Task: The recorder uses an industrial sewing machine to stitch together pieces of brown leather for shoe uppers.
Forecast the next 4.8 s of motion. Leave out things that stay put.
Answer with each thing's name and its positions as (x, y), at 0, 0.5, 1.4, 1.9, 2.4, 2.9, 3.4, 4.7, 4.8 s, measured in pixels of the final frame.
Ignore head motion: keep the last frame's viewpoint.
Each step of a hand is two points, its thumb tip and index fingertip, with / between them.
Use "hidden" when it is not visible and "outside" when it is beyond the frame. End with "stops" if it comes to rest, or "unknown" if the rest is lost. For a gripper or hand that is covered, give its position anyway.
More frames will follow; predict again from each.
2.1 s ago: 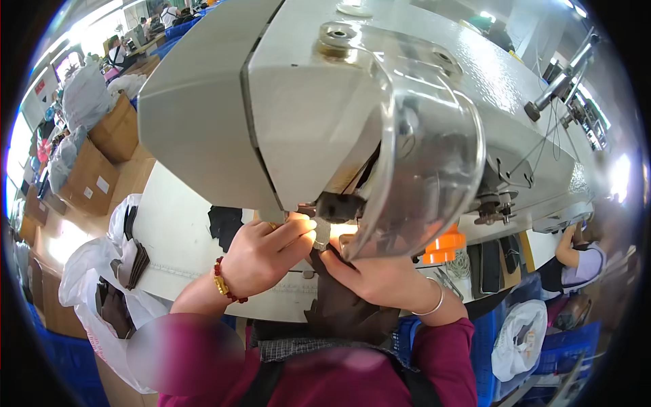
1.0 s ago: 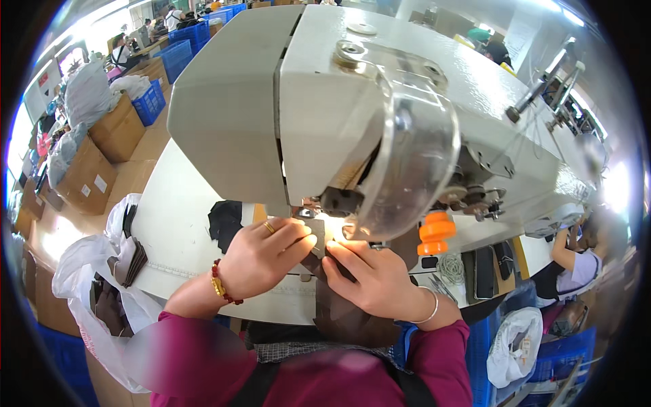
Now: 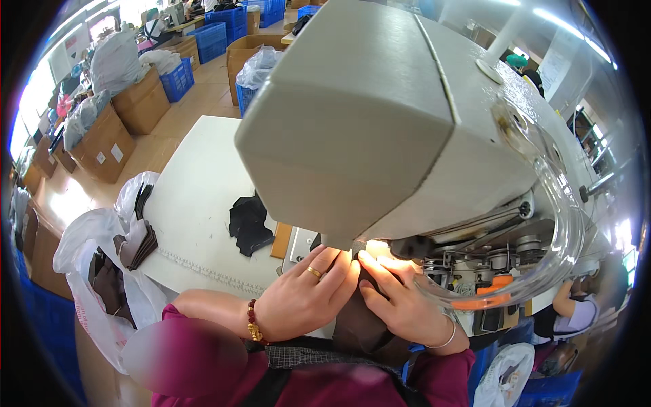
brown leather shoe upper: (358, 321) (356, 317) (373, 325) (376, 322) (372, 314) (373, 314) (374, 314) (373, 305) (373, 304)
left hand: (337, 289)/(351, 262) (337, 287)/(350, 260) (323, 272)/(339, 255) (323, 268)/(338, 253) (327, 268)/(340, 255) (326, 265)/(342, 249) (324, 268)/(337, 256) (321, 269)/(341, 260) (320, 267)/(341, 259)
right hand: (370, 294)/(367, 286) (372, 298)/(369, 287) (388, 274)/(367, 258) (391, 271)/(367, 258) (385, 272)/(361, 264) (396, 269)/(357, 264) (386, 268)/(354, 261) (378, 294)/(359, 290) (376, 293)/(359, 290)

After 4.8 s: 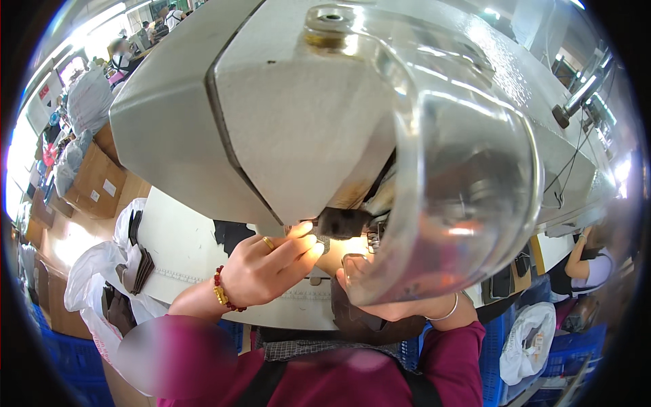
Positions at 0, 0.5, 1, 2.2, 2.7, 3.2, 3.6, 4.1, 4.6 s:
brown leather shoe upper: (348, 290) (332, 250) (331, 243) (335, 232) (213, 114) (175, 194) (169, 202) stops
small black fabric patch: hidden hidden hidden hidden (198, 165) (173, 204) (161, 226) stops
brown leather shoe upper: hidden hidden hidden hidden hidden (396, 272) (393, 258) (347, 279) (347, 299)
small black fabric patch: hidden hidden hidden hidden hidden hidden (236, 221) (241, 221) (320, 255)
left hand: (297, 259)/(314, 247) (293, 252)/(310, 241) (292, 242)/(311, 228) (293, 148)/(295, 137) (197, 136)/(208, 121) (160, 202)/(156, 194) (253, 244)/(247, 239) (238, 225)/(237, 221) (298, 259)/(308, 241)
right hand: (362, 278)/(342, 276) (347, 265)/(336, 258) (359, 253)/(342, 242) (378, 265)/(369, 257) (404, 232)/(409, 215) (399, 210)/(414, 202) (421, 246)/(414, 215) (376, 291)/(348, 270) (361, 272)/(335, 260)

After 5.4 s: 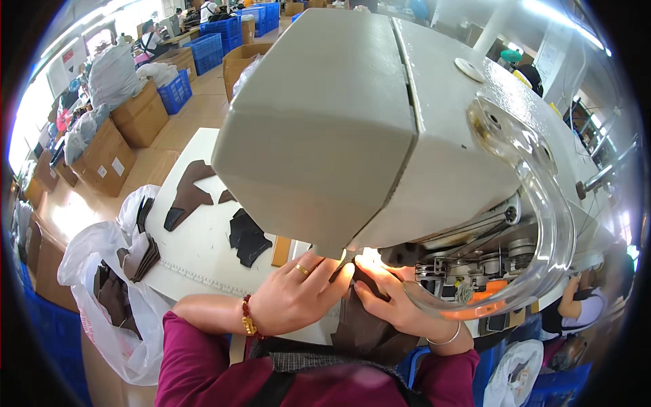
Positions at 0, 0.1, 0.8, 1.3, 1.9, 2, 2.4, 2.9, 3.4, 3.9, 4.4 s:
brown leather shoe upper: (358, 324) (358, 321) (361, 326) (363, 329) (367, 327) (368, 326) (373, 322) (372, 323) (374, 319) (375, 319) (373, 286)
left hand: (336, 289)/(344, 269) (334, 286)/(343, 266) (319, 283)/(341, 261) (313, 280)/(338, 260) (319, 274)/(332, 259) (320, 275)/(332, 259) (321, 272)/(335, 255) (321, 274)/(338, 253) (317, 278)/(338, 263) (320, 275)/(340, 269) (320, 270)/(335, 266)
right hand: (378, 295)/(361, 283) (378, 296)/(360, 283) (382, 290)/(361, 281) (385, 274)/(353, 267) (394, 283)/(350, 276) (389, 283)/(349, 277) (395, 274)/(356, 273) (377, 285)/(365, 260) (382, 274)/(367, 255) (378, 297)/(361, 289) (377, 297)/(359, 294)

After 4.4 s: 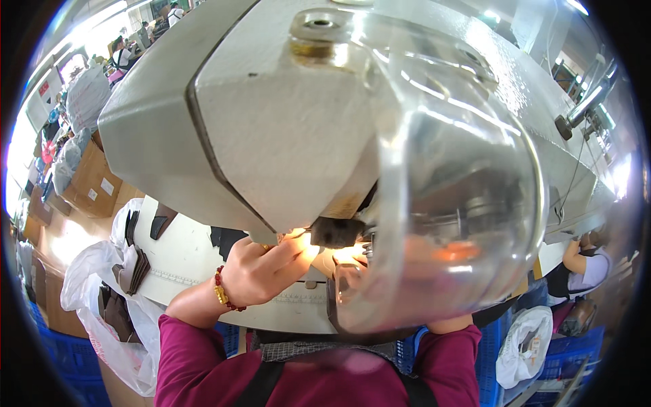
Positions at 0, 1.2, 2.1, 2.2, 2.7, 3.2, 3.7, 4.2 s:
brown leather shoe upper: (336, 270) (323, 245) (228, 133) (219, 121) (168, 193) (163, 202) stops
small black fabric patch: hidden hidden hidden (225, 164) (158, 213) (157, 219) (156, 226) (156, 226)
brown leather shoe upper: hidden hidden hidden hidden (391, 278) (399, 272) (405, 262) (340, 288)
left hand: (292, 258)/(305, 252) (303, 237)/(306, 230) (301, 136)/(305, 122) (235, 133)/(242, 123) (159, 198)/(160, 196) (188, 211)/(185, 205) (244, 244)/(240, 241) (230, 232)/(231, 231)
right hand: (357, 280)/(337, 279) (355, 274)/(352, 261) (392, 246)/(392, 232) (399, 245)/(403, 226) (396, 231)/(412, 218) (401, 219)/(413, 205) (435, 260)/(419, 225) (367, 298)/(341, 281)

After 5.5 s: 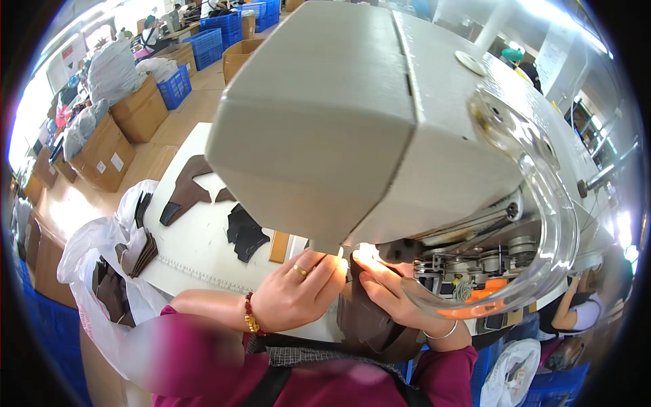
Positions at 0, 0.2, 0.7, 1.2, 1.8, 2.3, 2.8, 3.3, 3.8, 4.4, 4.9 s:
brown leather shoe upper: (363, 315) (362, 314) (361, 313) (364, 319) (366, 320) (367, 320) (368, 312) (368, 311) (365, 316) (366, 311) (366, 303)
left hand: (326, 282)/(335, 265) (334, 283)/(338, 264) (330, 280)/(336, 261) (320, 277)/(341, 252) (316, 277)/(341, 252) (315, 271)/(333, 253) (320, 269)/(335, 253) (323, 263)/(335, 252) (318, 268)/(337, 250) (317, 276)/(339, 261) (318, 275)/(338, 267)
right hand: (375, 290)/(367, 278) (373, 287)/(365, 276) (372, 289)/(364, 277) (373, 290)/(357, 275) (376, 284)/(358, 260) (382, 264)/(364, 254) (364, 284)/(353, 262) (373, 279)/(357, 262) (366, 292)/(352, 263) (386, 262)/(353, 253) (378, 292)/(360, 288)

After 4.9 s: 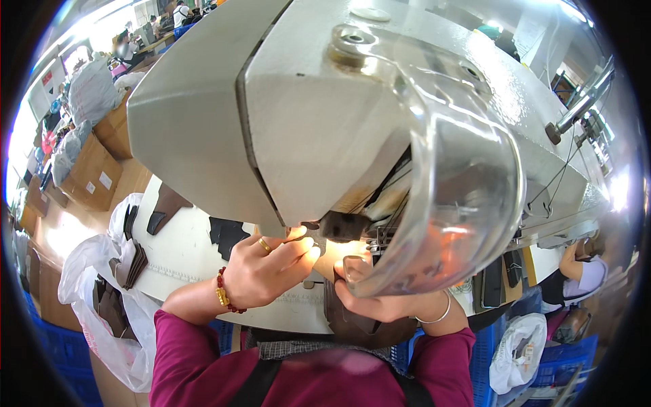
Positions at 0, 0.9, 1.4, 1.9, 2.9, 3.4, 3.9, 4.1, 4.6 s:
brown leather shoe upper: (344, 290) hidden hidden (332, 237) (178, 181) (172, 189) stops
brown leather shoe upper: hidden hidden hidden hidden (390, 278) (389, 277) (405, 273) (354, 283) (344, 296)
small black fabric patch: hidden hidden hidden hidden hidden (230, 216) (232, 217) (226, 220) (315, 249)
left hand: (294, 265)/(310, 255) (286, 245)/(301, 236) (294, 239)/(298, 228) (302, 160)/(307, 144) (162, 191)/(159, 183) (243, 240)/(238, 234) (234, 232)/(235, 230) (227, 221)/(226, 218) (292, 263)/(296, 255)
right hand: (358, 279)/(339, 276) (342, 271)/(346, 262) (355, 269)/(343, 259) (362, 275)/(350, 269) (396, 228)/(411, 212) (399, 228)/(413, 211) (424, 297)/(410, 262) (391, 308)/(367, 283) (352, 276)/(346, 267)

